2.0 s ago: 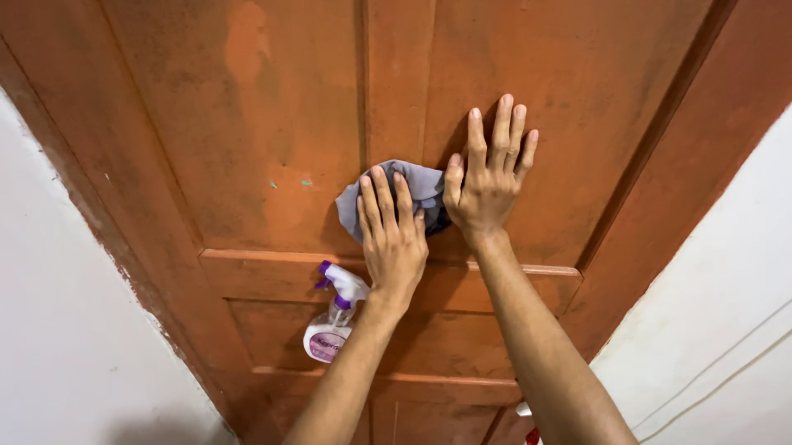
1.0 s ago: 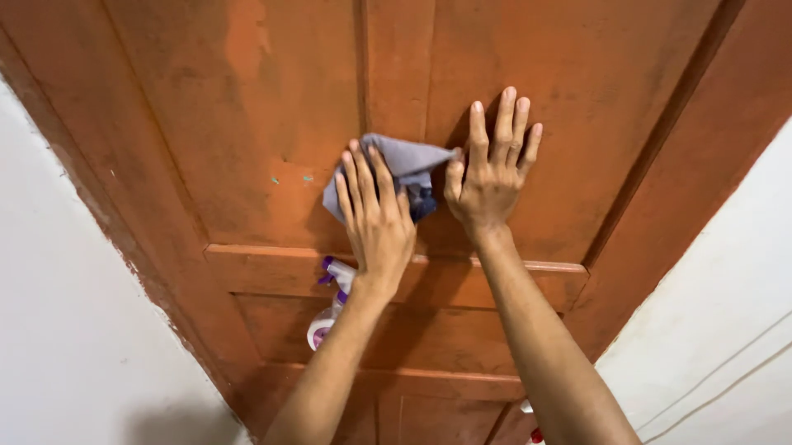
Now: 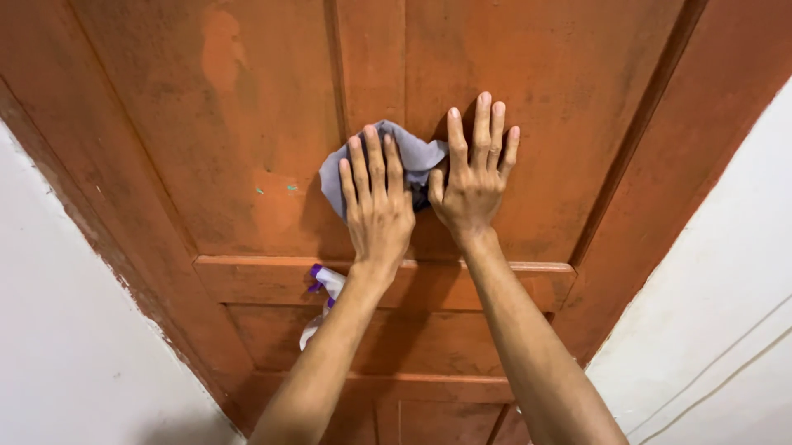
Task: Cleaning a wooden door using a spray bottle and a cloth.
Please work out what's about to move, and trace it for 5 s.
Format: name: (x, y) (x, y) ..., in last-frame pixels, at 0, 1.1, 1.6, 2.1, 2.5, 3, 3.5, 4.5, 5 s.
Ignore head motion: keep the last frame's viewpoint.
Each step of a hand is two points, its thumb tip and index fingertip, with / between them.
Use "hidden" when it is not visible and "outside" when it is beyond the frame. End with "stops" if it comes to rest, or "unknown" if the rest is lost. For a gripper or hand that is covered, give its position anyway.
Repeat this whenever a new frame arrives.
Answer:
grey cleaning cloth: (379, 169) (356, 202) (338, 198) (312, 190) (298, 196) (296, 204) (296, 192) (286, 158) (261, 175)
left hand: (405, 184)/(385, 136) (374, 208)/(347, 171) (358, 205)/(333, 162) (321, 198)/(318, 159) (334, 208)/(313, 163) (323, 217)/(313, 174) (330, 207)/(311, 162) (320, 169)/(292, 118) (293, 183)/(261, 139)
right hand: (449, 157)/(456, 108) (448, 155)/(456, 112) (451, 163)/(459, 119) (380, 163)/(390, 114) (357, 153)/(371, 107) (367, 155)/(372, 103) (366, 159)/(371, 107) stops

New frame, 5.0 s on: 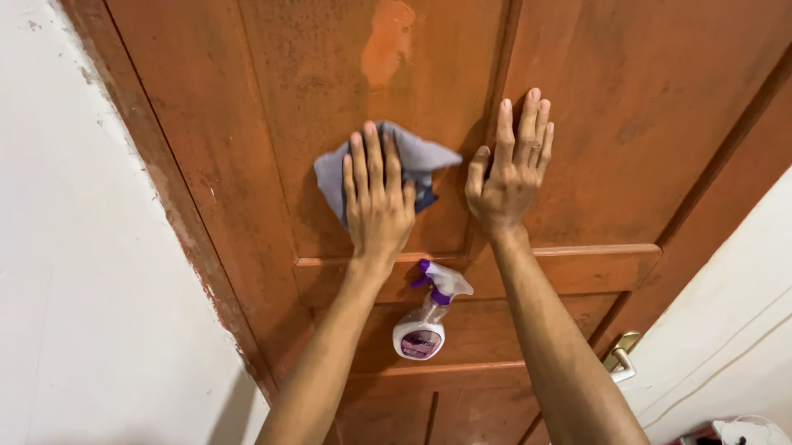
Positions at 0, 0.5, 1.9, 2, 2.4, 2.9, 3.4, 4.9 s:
grey cleaning cloth: (379, 171) (356, 189) (262, 183) (216, 170) (306, 303) (302, 432) outside (493, 444)
left hand: (408, 177)/(384, 133) (381, 195)/(358, 153) (261, 180)/(221, 148) (223, 163)/(160, 133) (296, 301)/(292, 280) (268, 383)/(300, 353) outside/(332, 413) (442, 433)/(470, 401)
right hand: (491, 152)/(509, 100) (492, 150)/(510, 99) (496, 153)/(514, 104) (498, 153)/(515, 101) (499, 150)/(512, 106) outside/(346, 415) (413, 425)/(411, 422) (539, 415)/(527, 383)

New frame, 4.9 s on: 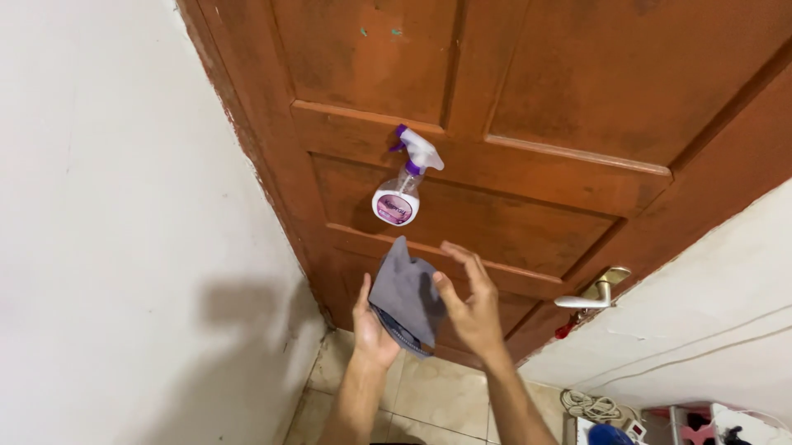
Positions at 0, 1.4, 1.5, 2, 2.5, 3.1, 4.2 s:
grey cleaning cloth: (406, 300) (265, 26) (251, 5) outside outside outside (229, 18)
left hand: (365, 276)/(402, 264) (249, 99)/(229, 58) (248, 100)/(232, 60) (251, 105)/(234, 66) (257, 107)/(243, 75) (257, 104)/(236, 67) (267, 119)/(238, 72)
right hand: (433, 277)/(436, 251) (252, 54)/(256, 37) (238, 48)/(231, 22) (234, 18)/outside (227, 16)/outside (240, 22)/outside (230, 51)/(207, 19)

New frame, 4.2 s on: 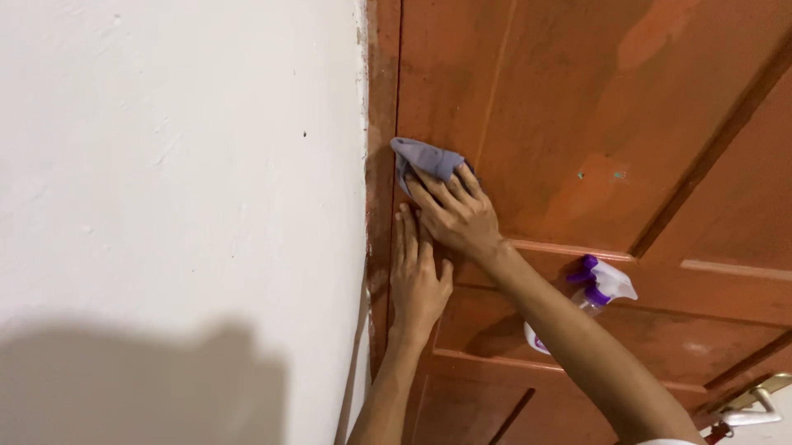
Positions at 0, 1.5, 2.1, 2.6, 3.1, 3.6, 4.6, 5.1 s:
grey cleaning cloth: (428, 171) (454, 99) (423, 148) (436, 182) (433, 197) (426, 224) (433, 248) (433, 257)
left hand: (442, 258)/(419, 217) (428, 206)/(396, 173) (403, 227)/(390, 173) (402, 225)/(395, 177) (415, 244)/(399, 203) (421, 284)/(406, 247) (429, 305)/(415, 270) (430, 308)/(416, 274)
right hand: (417, 198)/(411, 174) (443, 145)/(431, 109) (416, 167)/(405, 143) (422, 206)/(413, 181) (421, 226)/(415, 199) (414, 248)/(403, 226) (425, 270)/(413, 250) (431, 282)/(416, 261)

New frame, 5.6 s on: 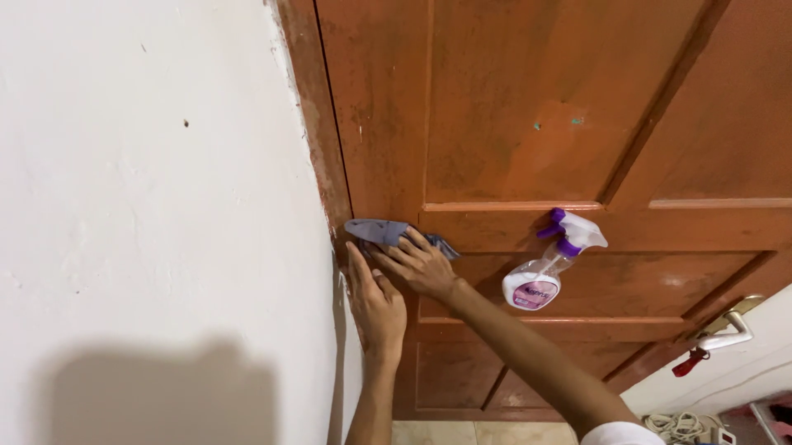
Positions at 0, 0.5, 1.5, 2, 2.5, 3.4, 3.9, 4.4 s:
grey cleaning cloth: (392, 237) (397, 238) (467, 179) (487, 182) (482, 199) (531, 381) (622, 391) (670, 366)
white and purple spray bottle: (552, 262) (552, 262) (552, 262) (552, 262) (552, 262) (552, 262) (572, 266) (609, 302)
left hand: (376, 271)/(348, 242) (390, 272)/(363, 241) (412, 199)/(403, 153) (399, 208)/(400, 156) (398, 206)/(399, 156) (555, 279)/(534, 257) (592, 261)/(563, 241) (614, 317)/(599, 284)
right hand: (384, 265)/(372, 243) (391, 265)/(383, 245) (451, 214)/(448, 179) (464, 218)/(466, 177) (473, 227)/(467, 201) (547, 376)/(538, 338) (644, 405)/(642, 362) (702, 384)/(688, 336)

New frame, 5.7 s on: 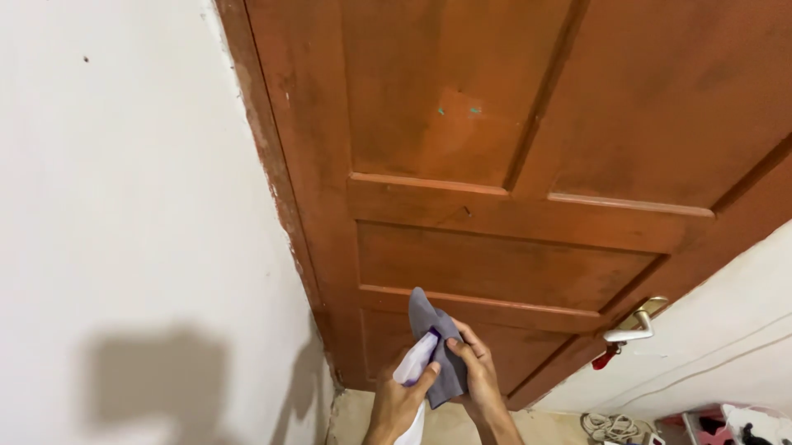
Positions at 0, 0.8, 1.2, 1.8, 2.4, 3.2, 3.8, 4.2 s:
grey cleaning cloth: (439, 346) (434, 334) (501, 320) (534, 327) (508, 323) (427, 200) (386, 222) (372, 228)
white and purple spray bottle: (412, 386) (393, 379) (436, 285) (457, 239) (469, 241) stops
left hand: (436, 365)/(432, 344) (423, 360)/(423, 346) (461, 275)/(456, 250) (471, 210)/(467, 209) (466, 220)/(446, 206) (371, 240)/(369, 222) (346, 235)/(335, 207) (334, 228)/(315, 197)
right hand: (451, 341)/(441, 321) (447, 333)/(443, 312) (518, 320)/(516, 302) (552, 326)/(548, 312) (525, 320)/(520, 306) (417, 226)/(422, 196) (360, 238)/(371, 212) (350, 244)/(358, 216)

